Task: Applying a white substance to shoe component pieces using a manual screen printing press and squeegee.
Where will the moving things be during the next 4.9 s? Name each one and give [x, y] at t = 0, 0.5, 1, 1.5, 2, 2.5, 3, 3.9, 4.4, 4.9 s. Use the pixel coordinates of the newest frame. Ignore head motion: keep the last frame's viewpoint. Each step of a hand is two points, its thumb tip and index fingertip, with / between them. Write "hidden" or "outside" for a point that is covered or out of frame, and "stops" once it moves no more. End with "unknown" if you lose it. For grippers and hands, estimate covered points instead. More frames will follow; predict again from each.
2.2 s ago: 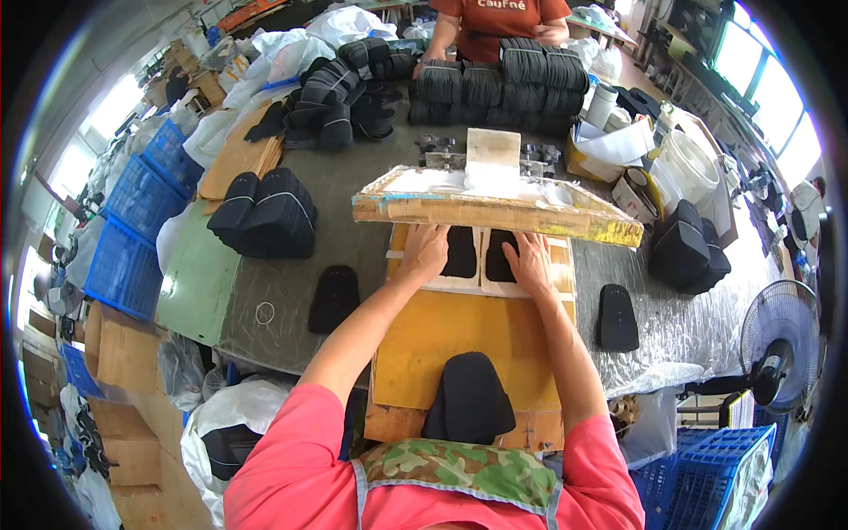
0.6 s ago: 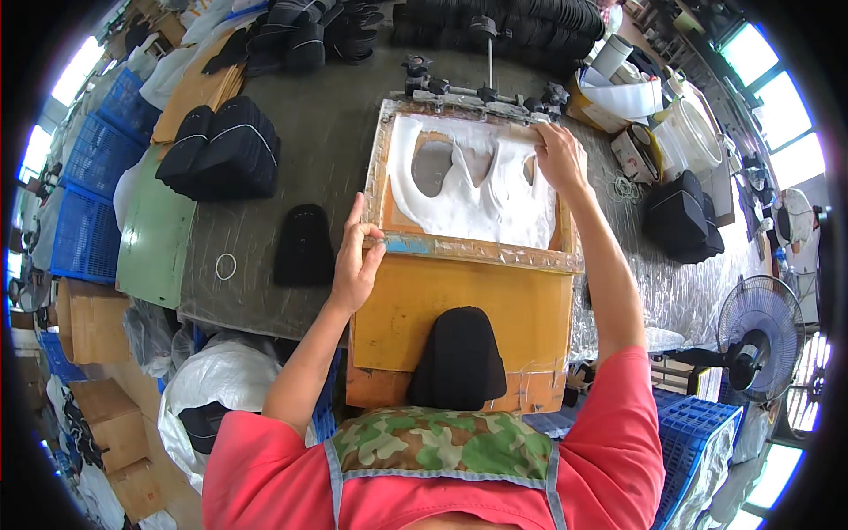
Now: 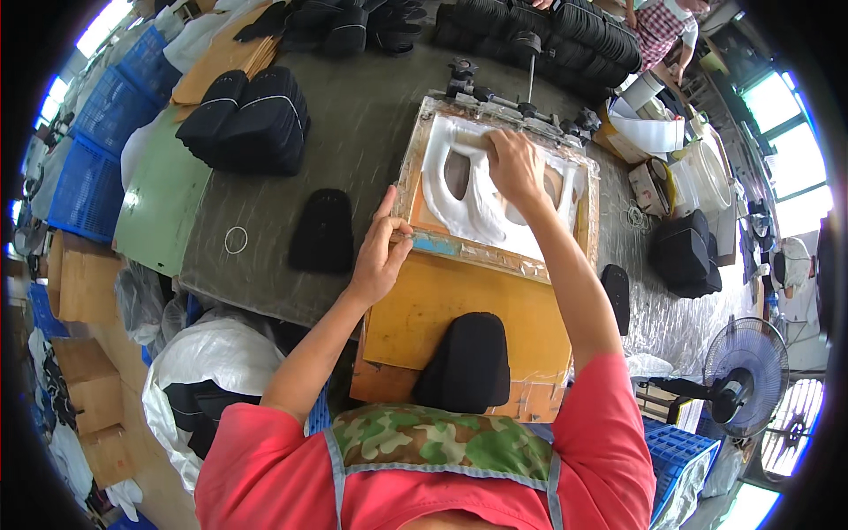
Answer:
wooden screen printing frame: [500, 188] [521, 197] [572, 169] [533, 160] stops
wooden squeegee: [477, 140] [546, 129] [544, 107] stops
black fabric shoe piece: [477, 199] [477, 199] [477, 199] [472, 200] [475, 199] [299, 229] [335, 236] [348, 235] stops
black fabric shoe piece: [540, 219] [540, 219] [540, 219] [526, 220] [607, 297] [610, 294] [616, 297] stops
black fabric shoe piece: [470, 360] [470, 360] [470, 360] [470, 360] [470, 360] [470, 360] [470, 360] [472, 363] [551, 247] [538, 223]
left hand: [407, 240]/[406, 230] [405, 235]/[404, 229] [370, 121]/[394, 96] [430, 170]/[438, 154] [420, 160]/[418, 155] [266, 216]/[269, 212] [295, 219]/[299, 216] [345, 209]/[340, 188] [421, 278]/[429, 247] [449, 348]/[466, 326]
right hand: [495, 151]/[490, 144] [558, 121]/[552, 103] [558, 271]/[552, 249] [547, 210]/[552, 201] [623, 298]/[632, 283] [605, 299]/[635, 281] [593, 301]/[621, 278] [483, 358]/[496, 327] [557, 224]/[561, 214] [518, 205]/[532, 184]

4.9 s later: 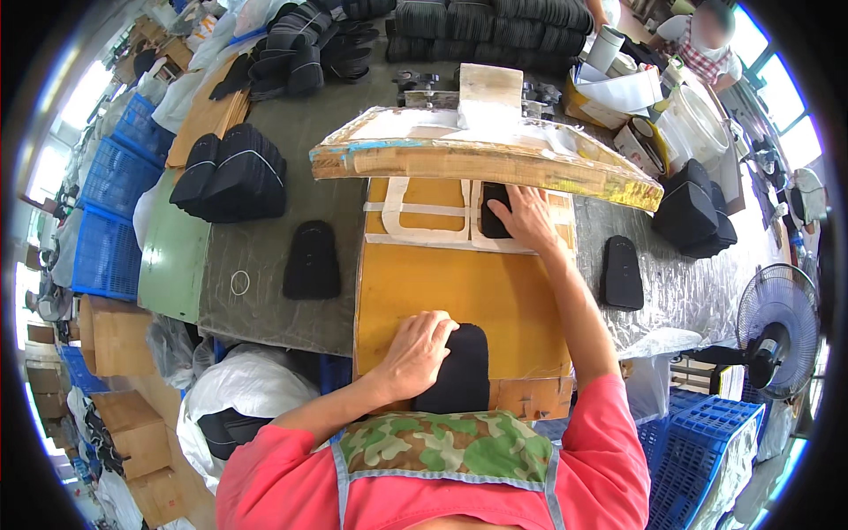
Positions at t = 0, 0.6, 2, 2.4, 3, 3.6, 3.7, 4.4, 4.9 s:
wooden screen printing frame: [488, 150] [488, 150] [488, 150] [488, 150] [488, 150] [489, 147] [493, 145] [469, 190] [467, 191]
wooden squeegee: [490, 93] [490, 93] [490, 93] [490, 93] [490, 93] [490, 93] [490, 93] [485, 148] [498, 158]
black fabric shoe piece: [454, 368] [453, 367] [446, 202] [442, 203] [443, 202] [432, 202] stops
left hand: [443, 352]/[454, 328] [443, 351]/[454, 329] [447, 190]/[437, 157] [446, 195]/[449, 168] [443, 188]/[441, 163] [308, 152]/[321, 130] [304, 147]/[335, 121] [377, 251]/[377, 245] [378, 250]/[377, 245]
right hand: [494, 198]/[506, 173] [482, 200]/[498, 164] [490, 192]/[502, 178] [488, 192]/[500, 174] [487, 204]/[504, 171] [595, 184]/[600, 176] [626, 178]/[627, 167] [501, 152]/[495, 138] [520, 164]/[516, 159]

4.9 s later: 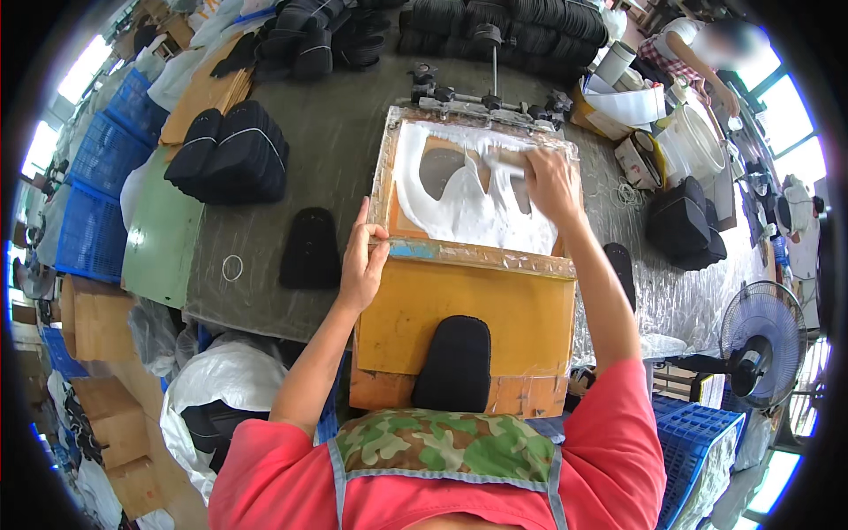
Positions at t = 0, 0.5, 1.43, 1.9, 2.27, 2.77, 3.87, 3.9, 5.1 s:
wooden screen printing frame: [477, 189] [488, 185] [500, 150] [509, 151] stops
wooden squeegee: [511, 160] [457, 142] [504, 96] stops
black fabric shoe piece: [520, 210] [520, 210] [520, 210] [513, 211] [514, 207] [621, 277] stops
black fabric shoe piece: [456, 198] [456, 198] [456, 198] [439, 197] [442, 192] [434, 192] [312, 243] stops
black fabric shoe piece: [454, 363] [454, 363] [454, 363] [454, 363] [454, 363] [454, 363] [454, 363] [454, 363] [521, 211]
left hand: [384, 242]/[383, 237] [391, 241]/[389, 236] [344, 141]/[363, 117] [410, 176]/[411, 162] [417, 176]/[419, 161] [403, 170]/[402, 163] [289, 240]/[294, 224] [289, 239]/[290, 221] [449, 351]/[465, 325]
right hand: [532, 168]/[529, 163] [466, 151]/[461, 145] [552, 287]/[548, 282] [524, 196]/[524, 192] [525, 197]/[530, 186] [634, 268]/[641, 250] [586, 297]/[610, 271] [557, 308]/[575, 280] [518, 168]/[520, 155]

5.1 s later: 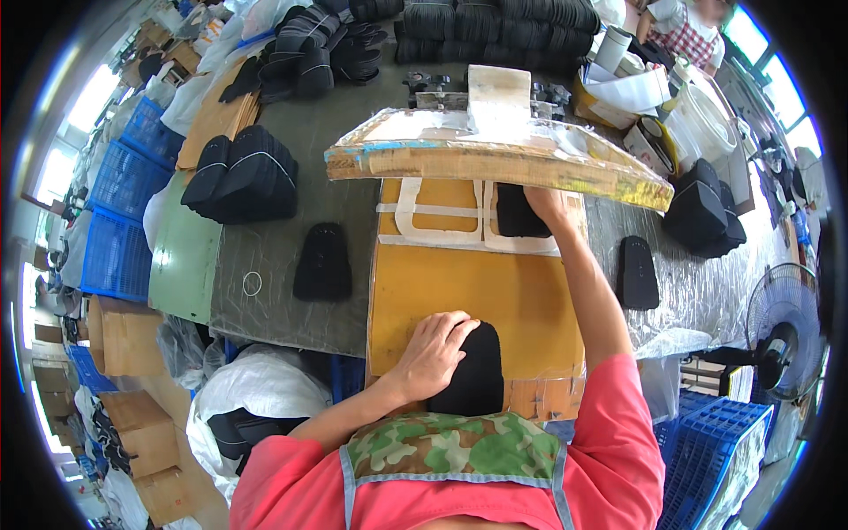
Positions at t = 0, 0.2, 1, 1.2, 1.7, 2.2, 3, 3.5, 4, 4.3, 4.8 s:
black fabric shoe piece: [468, 368] [468, 368] [468, 368] [466, 368] [443, 315] [422, 247] [448, 204] stops
left hand: [459, 354]/[472, 327] [457, 353]/[469, 329] [459, 349]/[475, 323] [455, 349]/[472, 332] [422, 280]/[430, 266] [397, 238]/[407, 201] [454, 198]/[444, 164] [454, 187]/[453, 156] [452, 191]/[449, 171] [452, 190]/[450, 163] [448, 192]/[443, 167]
right hand: [516, 165]/[518, 153] [499, 195]/[509, 173] [485, 202]/[499, 169] [485, 200]/[501, 167] [482, 221]/[501, 169] [483, 221]/[502, 171] [495, 197]/[506, 170] [494, 198]/[505, 168] [501, 205]/[512, 175] stops

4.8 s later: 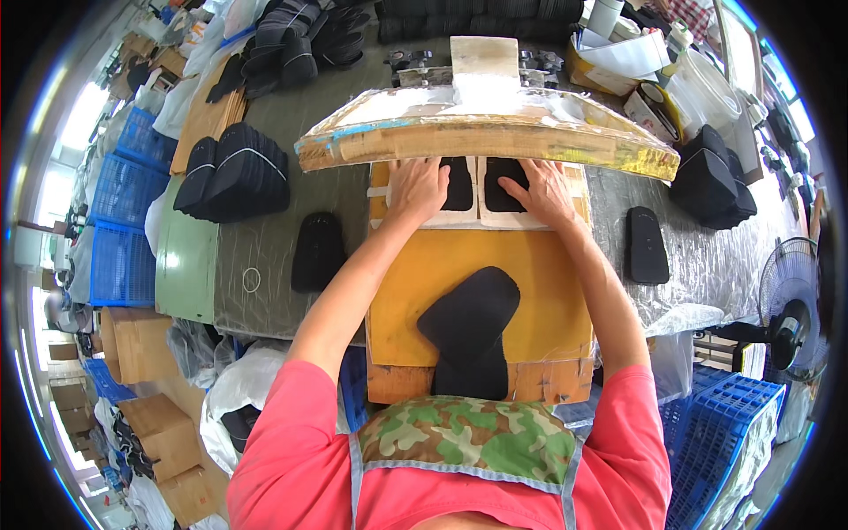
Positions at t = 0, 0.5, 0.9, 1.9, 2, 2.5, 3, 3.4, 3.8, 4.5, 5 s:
wooden screen printing frame: [486, 126] [486, 126] [488, 125] [455, 166] [453, 166] [447, 167] [432, 169] [431, 157] [471, 124] [492, 120] [492, 120]
wooden squeegee: [485, 66] [485, 66] [485, 66] [507, 174] [514, 183] [463, 174] [458, 173] [478, 66] stops
black fabric shoe piece: [510, 184] [510, 184] [510, 184] [510, 184] [510, 184] [510, 184] [510, 184] [510, 184] [510, 184] [530, 185] [604, 235]
black fabric shoe piece: [447, 183] [442, 183] [442, 183] [442, 183] [442, 183] [442, 183] [442, 183] [442, 183] [442, 183] [437, 185] [431, 175]
left hand: [446, 170]/[439, 143] [443, 169]/[437, 141] [310, 155]/[303, 130] [378, 248]/[379, 244] [379, 248]/[380, 243] [381, 249]/[383, 246] [382, 247]/[382, 244] [348, 224]/[355, 200] [310, 161]/[313, 130] [410, 167]/[406, 149] [403, 163]/[399, 156]
right hand: [502, 180]/[515, 146] [503, 180]/[516, 146] [508, 178]/[520, 146] [534, 170]/[525, 165] [542, 168]/[532, 163] [487, 178]/[484, 171] [487, 157]/[476, 154] [513, 51]/[502, 28] [558, 221]/[551, 213] [555, 182]/[564, 165] [613, 247]/[627, 225]

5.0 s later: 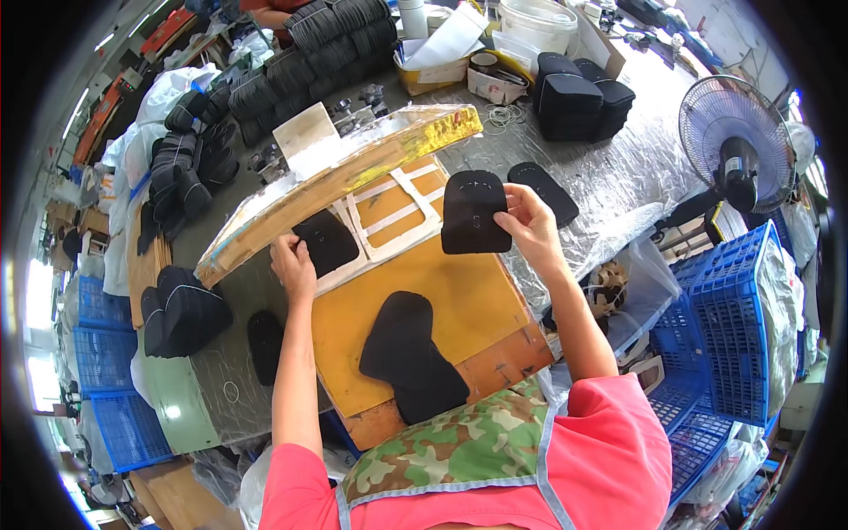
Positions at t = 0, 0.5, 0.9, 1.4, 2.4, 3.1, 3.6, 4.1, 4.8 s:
black fabric shoe piece: [476, 212] [481, 213] [545, 191] stops
black fabric shoe piece: [325, 242] [325, 243] [323, 244] [251, 340] [278, 351] stops
black fabric shoe piece: [396, 338] [396, 338] [396, 338] [396, 338] [397, 343] [395, 344] [400, 221] [382, 218] [385, 216]
left hand: [299, 244]/[292, 240] [297, 244]/[290, 233] [287, 246]/[282, 236] [233, 354]/[226, 344] [274, 322]/[261, 307] [273, 326]/[258, 306] [401, 375]/[395, 339] [407, 370]/[399, 341] [401, 368]/[405, 349]
right hand: [494, 216]/[496, 189] [503, 216]/[506, 191] [558, 166]/[551, 152] [558, 168]/[564, 152] [400, 322]/[420, 290] [403, 310]/[406, 290] [406, 185]/[405, 175] [373, 208]/[375, 184] [378, 207]/[377, 186]

